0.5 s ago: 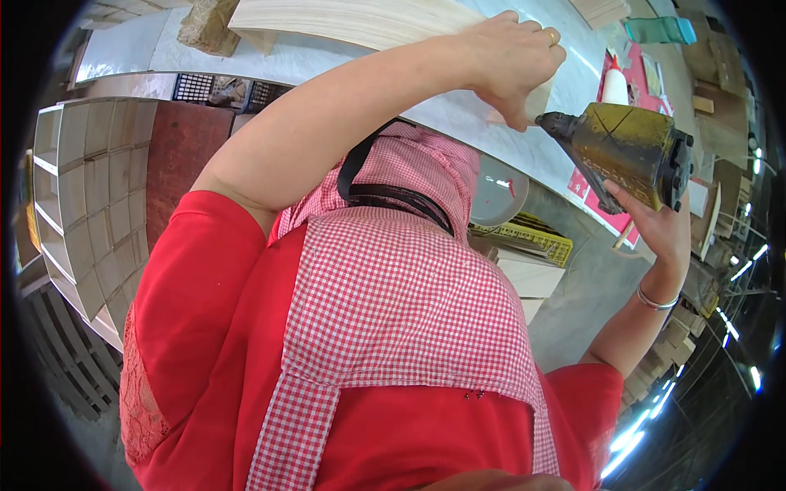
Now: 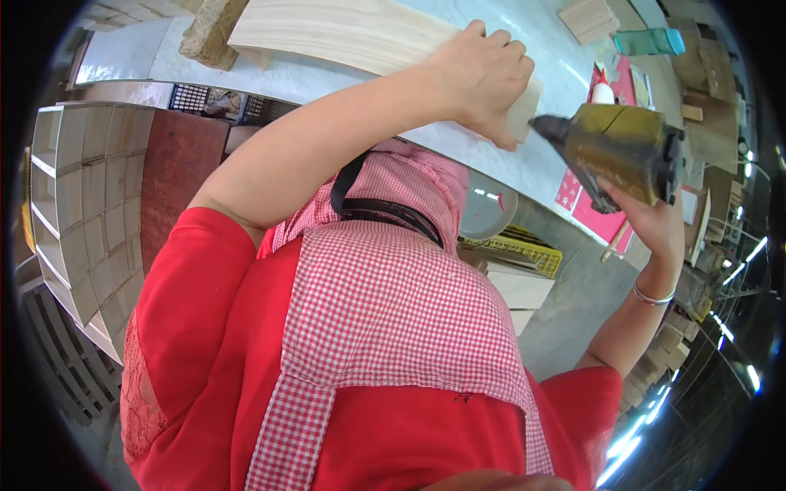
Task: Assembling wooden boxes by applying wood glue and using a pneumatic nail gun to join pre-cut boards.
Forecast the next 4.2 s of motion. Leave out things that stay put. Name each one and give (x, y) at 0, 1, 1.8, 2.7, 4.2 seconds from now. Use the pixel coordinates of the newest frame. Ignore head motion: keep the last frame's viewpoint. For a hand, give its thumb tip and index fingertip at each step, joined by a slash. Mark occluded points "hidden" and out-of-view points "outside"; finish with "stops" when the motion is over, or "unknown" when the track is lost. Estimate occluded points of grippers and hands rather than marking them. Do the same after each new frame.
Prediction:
pneumatic nail gun: (618, 152) (603, 63) (615, 194) (599, 184) (599, 184)
long wooden board with two end pieces: (387, 39) (372, 42) (428, 50) (423, 76) (426, 70)
white glue bottle with red nozzle: (602, 93) (602, 93) (602, 93) (603, 89) (441, 47)
left hand: (506, 134)/(514, 74) (503, 139)/(501, 81) (440, 39)/(423, 20) (371, 125)/(382, 81) (439, 112)/(435, 59)
right hand: (608, 177)/(621, 150) (607, 134)/(617, 115) (606, 204)/(626, 193) (599, 103)/(610, 100) (515, 55)/(529, 35)

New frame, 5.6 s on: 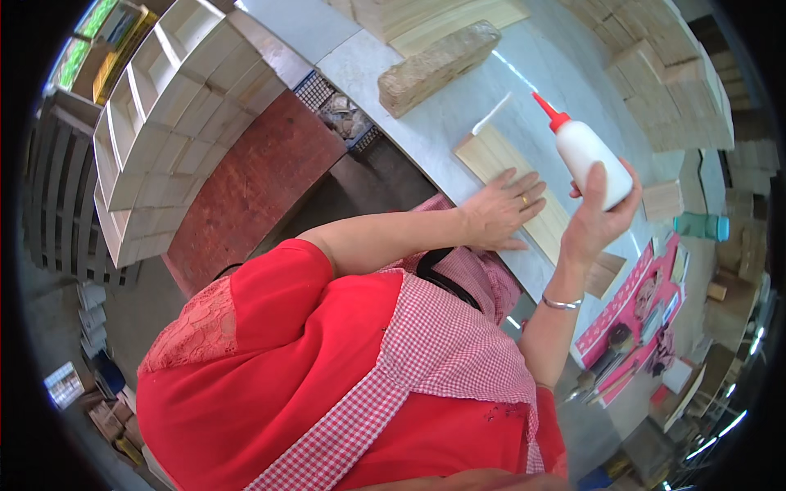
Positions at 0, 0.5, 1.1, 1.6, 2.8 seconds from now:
long wooden board with two end pieces: (534, 206) (504, 180) (499, 175) (497, 180) (495, 198)
white glue bottle with red nozzle: (591, 160) (639, 348) (633, 340) (645, 314) (643, 268)
left hand: (525, 246)/(543, 198) (501, 209)/(531, 170) (496, 207)/(527, 167) (495, 209)/(526, 169) (477, 39)/(448, 20)
right hand: (600, 167)/(620, 163) (640, 354)/(648, 341) (623, 336)/(639, 327) (638, 310)/(654, 308) (639, 299)/(643, 302)

